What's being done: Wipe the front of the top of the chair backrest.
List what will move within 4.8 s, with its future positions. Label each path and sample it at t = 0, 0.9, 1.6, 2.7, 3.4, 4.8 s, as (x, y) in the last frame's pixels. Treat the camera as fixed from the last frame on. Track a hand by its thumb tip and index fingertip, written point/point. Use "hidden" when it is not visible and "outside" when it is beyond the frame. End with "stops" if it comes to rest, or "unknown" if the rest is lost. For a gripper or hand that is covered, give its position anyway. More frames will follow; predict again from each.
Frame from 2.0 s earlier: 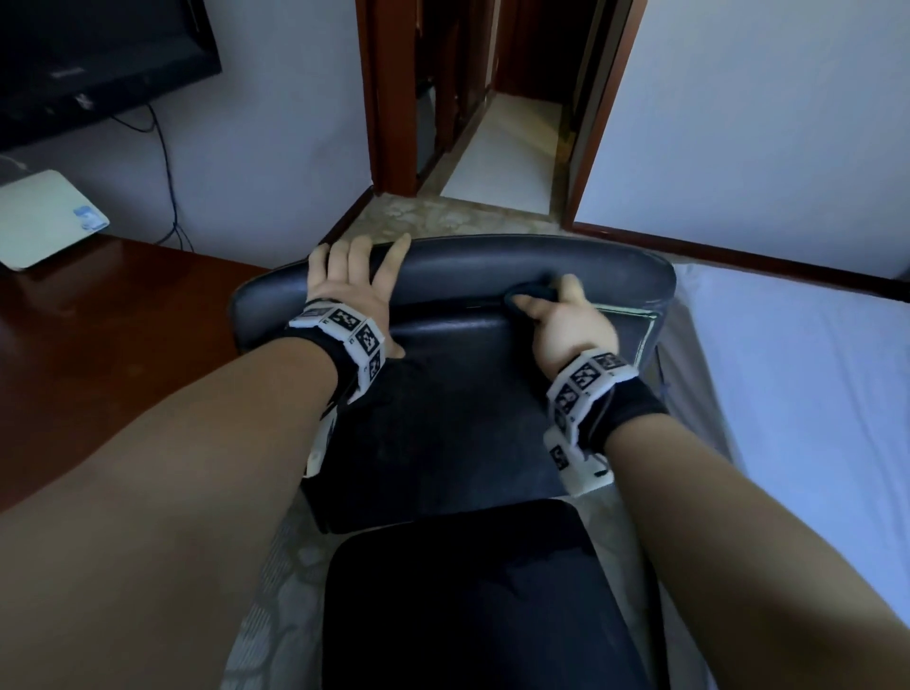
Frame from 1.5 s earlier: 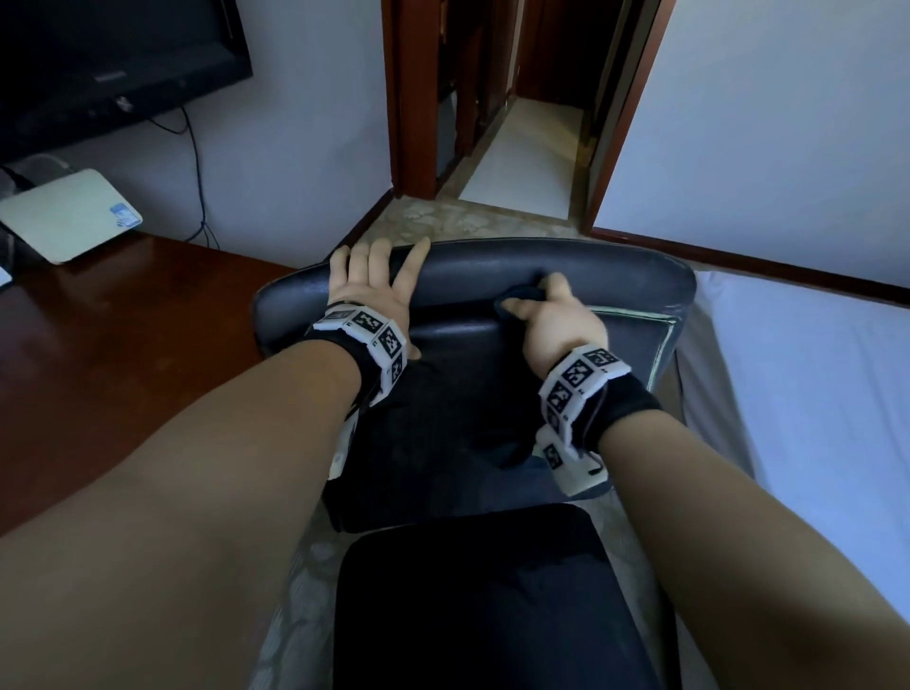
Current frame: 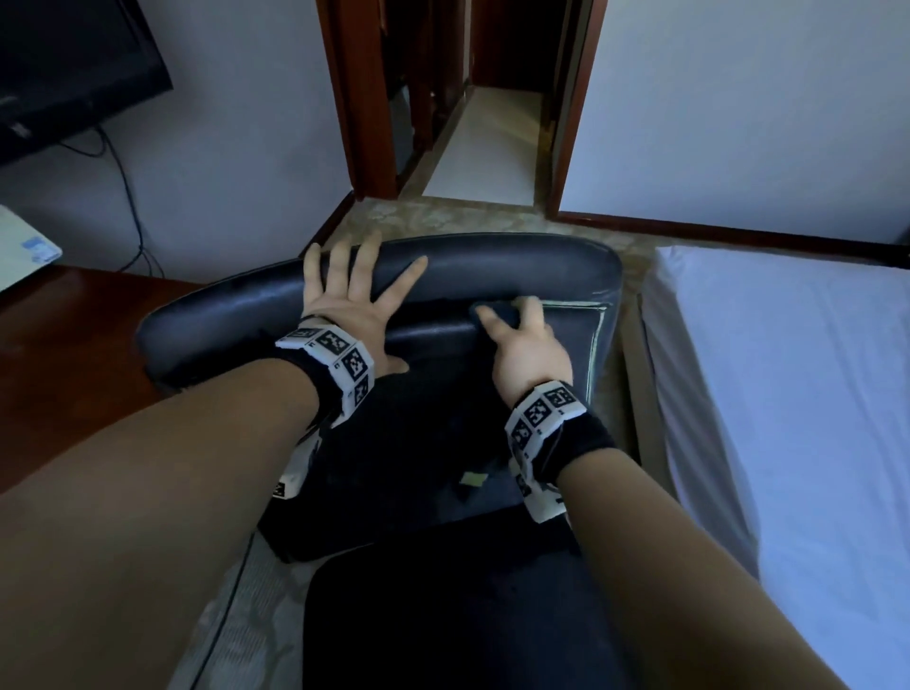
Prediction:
dark blue rag: (498, 316) (495, 304) (651, 360) (620, 311) (645, 268) (603, 374)
left hand: (415, 363)/(419, 249) (419, 360)/(424, 246) (515, 352)/(542, 245) (518, 357)/(548, 244) (520, 354)/(546, 242) (518, 365)/(568, 301)
right hand: (503, 336)/(476, 298) (493, 318)/(480, 288) (575, 326)/(551, 295) (606, 345)/(605, 290) (637, 305)/(622, 257) (595, 386)/(584, 355)

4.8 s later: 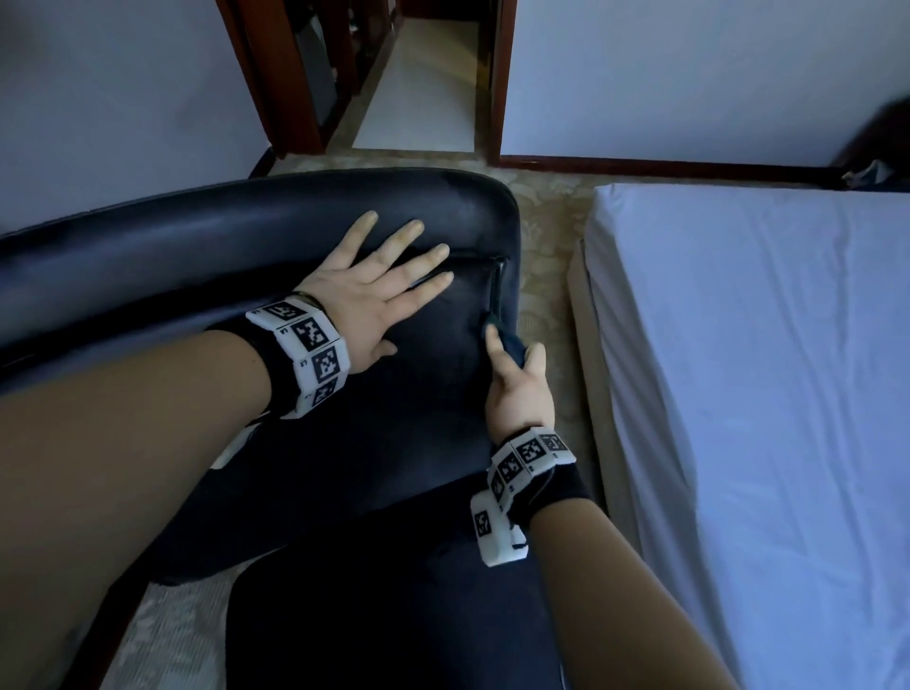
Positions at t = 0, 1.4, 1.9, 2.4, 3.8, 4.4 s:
dark blue rag: (509, 343) (529, 311) (532, 372) (517, 406) (523, 442) (504, 467)
left hand: (401, 344)/(446, 261) (425, 367)/(453, 264) (425, 366)/(456, 270) (442, 378)/(471, 285) (463, 442)/(489, 361) (457, 443)/(487, 362)
right hand: (500, 358)/(486, 322) (514, 338)/(498, 295) (526, 395)/(508, 353) (506, 429)/(500, 389) (514, 457)/(522, 422) (498, 480)/(501, 447)

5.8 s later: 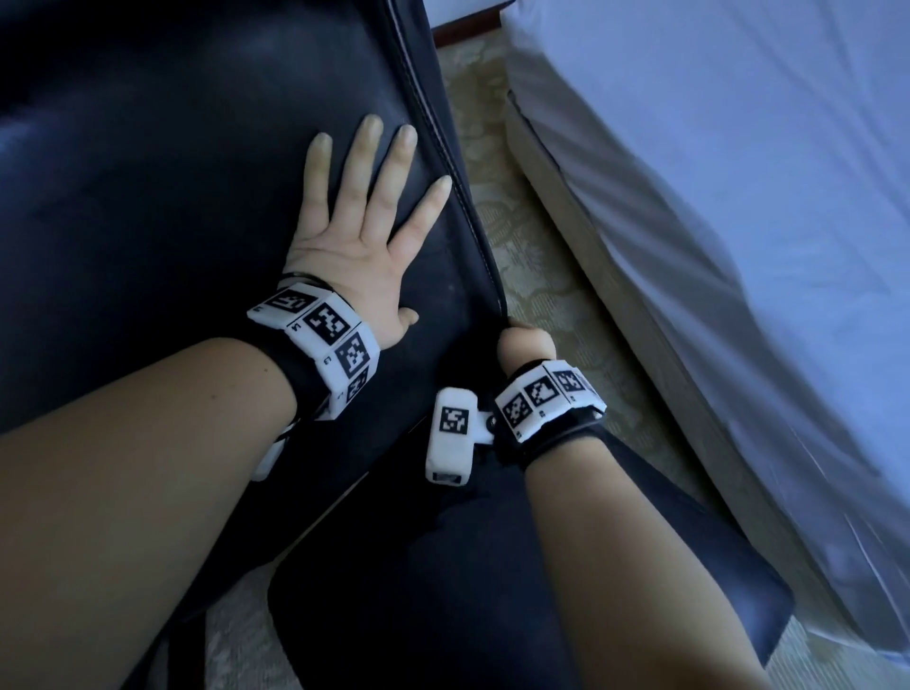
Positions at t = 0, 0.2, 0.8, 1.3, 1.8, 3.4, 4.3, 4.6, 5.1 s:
dark blue rag: hidden hidden (499, 348) (490, 317) (493, 295) hidden (580, 418) (643, 440) (703, 471)
left hand: (436, 306)/(434, 158) (438, 305)/(433, 153) (439, 318)/(433, 164) (435, 315)/(424, 165) (431, 319)/(422, 172) (418, 306)/(395, 287) (517, 362)/(561, 290) (600, 398)/(650, 336) (676, 422)/(730, 398)
right hand: (514, 326)/(516, 323) (477, 319)/(479, 299) (488, 366)/(488, 338) (488, 361)/(471, 293) (496, 324)/(473, 257) (443, 363)/(429, 348) (599, 374)/(583, 346) (659, 398)/(641, 368) (738, 429)/(728, 401)

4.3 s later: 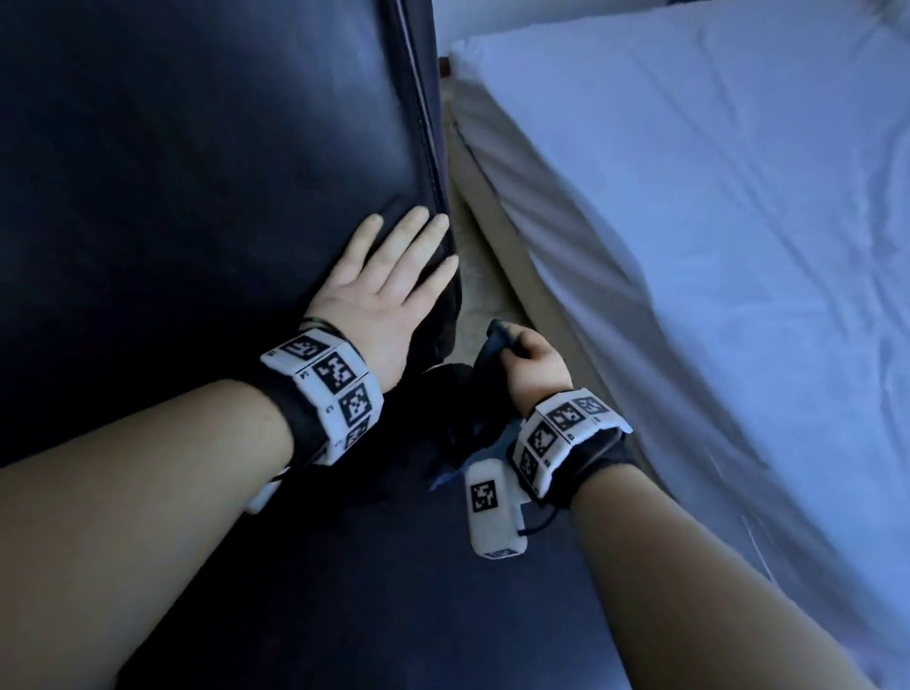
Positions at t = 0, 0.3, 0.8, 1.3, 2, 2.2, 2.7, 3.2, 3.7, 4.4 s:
dark blue rag: (483, 398) (546, 422) (604, 456) (588, 440) (560, 450) (553, 435) (556, 429) (566, 396) stops
left hand: (408, 316)/(455, 238) (498, 366)/(539, 278) (576, 398)/(615, 345) (557, 382)/(585, 323) (553, 377)/(584, 317) (553, 378)/(586, 323) (554, 377)/(570, 317) (555, 377)/(570, 320) (546, 368)/(561, 298) (546, 366)/(556, 291)
right hand: (503, 349)/(489, 322) (562, 376)/(545, 345) (634, 403)/(624, 375) (611, 378)/(611, 354) (561, 402)/(553, 395) (553, 396)/(548, 380) (552, 408)/(550, 396) (572, 375)/(571, 359) (573, 368)/(565, 345) (569, 360)/(564, 355)

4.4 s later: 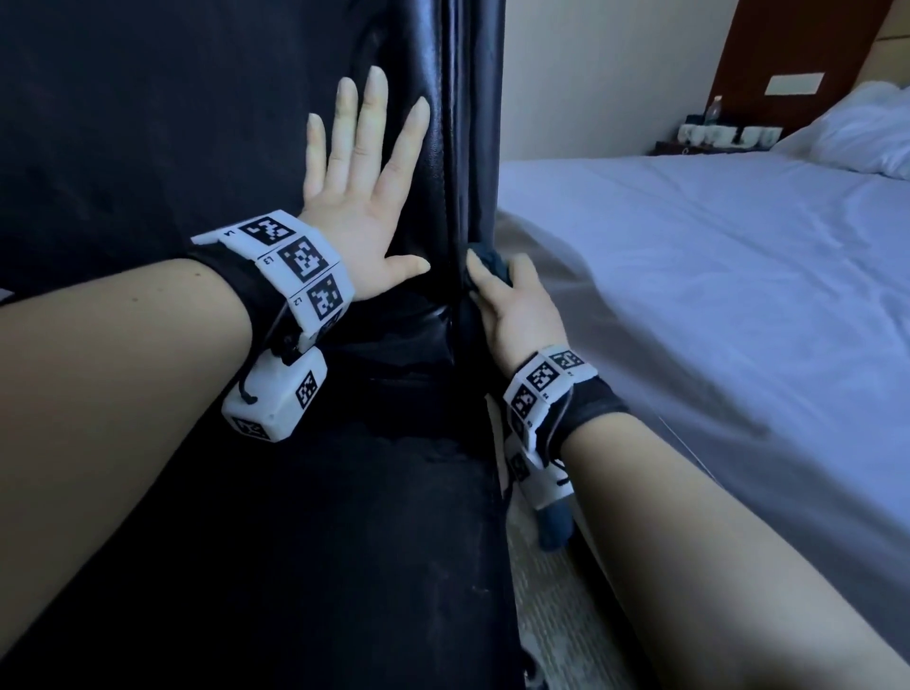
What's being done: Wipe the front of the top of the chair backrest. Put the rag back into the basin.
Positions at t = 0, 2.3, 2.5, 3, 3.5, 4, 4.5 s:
dark blue rag: (478, 324) (467, 385) (497, 390) (454, 147) hidden hidden hidden
left hand: (432, 261)/(410, 101) (349, 289)/(357, 202) (342, 288)/(347, 199) (300, 77)/outside unknown
right hand: (470, 274)/(467, 272) (442, 345)/(437, 339) (453, 302)/(434, 266) outside unknown

